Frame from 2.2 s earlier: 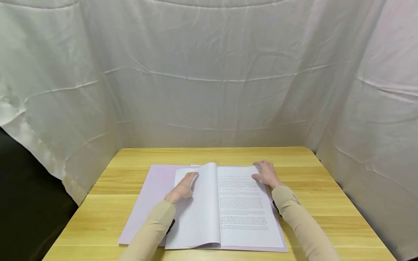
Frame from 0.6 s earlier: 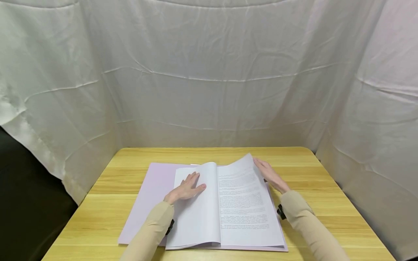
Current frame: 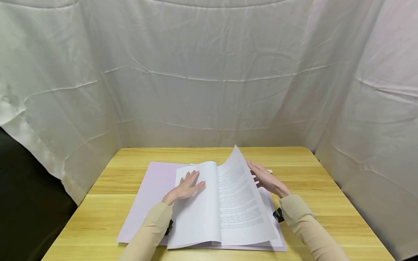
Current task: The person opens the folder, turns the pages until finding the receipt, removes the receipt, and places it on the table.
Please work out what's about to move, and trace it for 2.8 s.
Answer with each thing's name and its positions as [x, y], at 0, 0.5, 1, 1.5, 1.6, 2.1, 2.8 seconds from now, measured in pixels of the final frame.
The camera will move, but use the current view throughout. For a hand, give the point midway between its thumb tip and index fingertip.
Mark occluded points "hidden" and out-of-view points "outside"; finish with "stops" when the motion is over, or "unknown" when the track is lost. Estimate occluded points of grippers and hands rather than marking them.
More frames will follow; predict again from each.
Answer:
white printed page: [242, 200] [237, 199] [231, 199] [224, 197] [222, 197] [218, 197] [216, 199]
left hand: [202, 177] [206, 172] [210, 166] [214, 162] [214, 162] [213, 167] [208, 174]
right hand: [244, 165] [240, 165] [235, 167] [231, 169] [230, 169] [231, 173] [243, 180]

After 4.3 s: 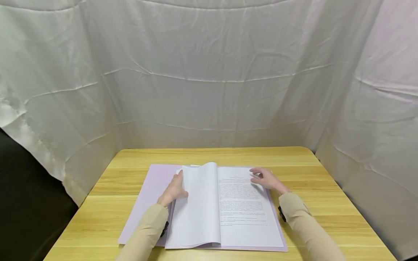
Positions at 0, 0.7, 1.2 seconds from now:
left hand: [185, 182] [193, 185] [202, 183]

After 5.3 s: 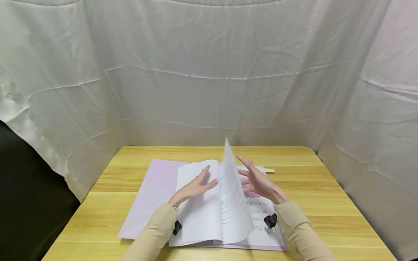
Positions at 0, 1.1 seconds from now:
white printed page: [233, 196] [224, 195]

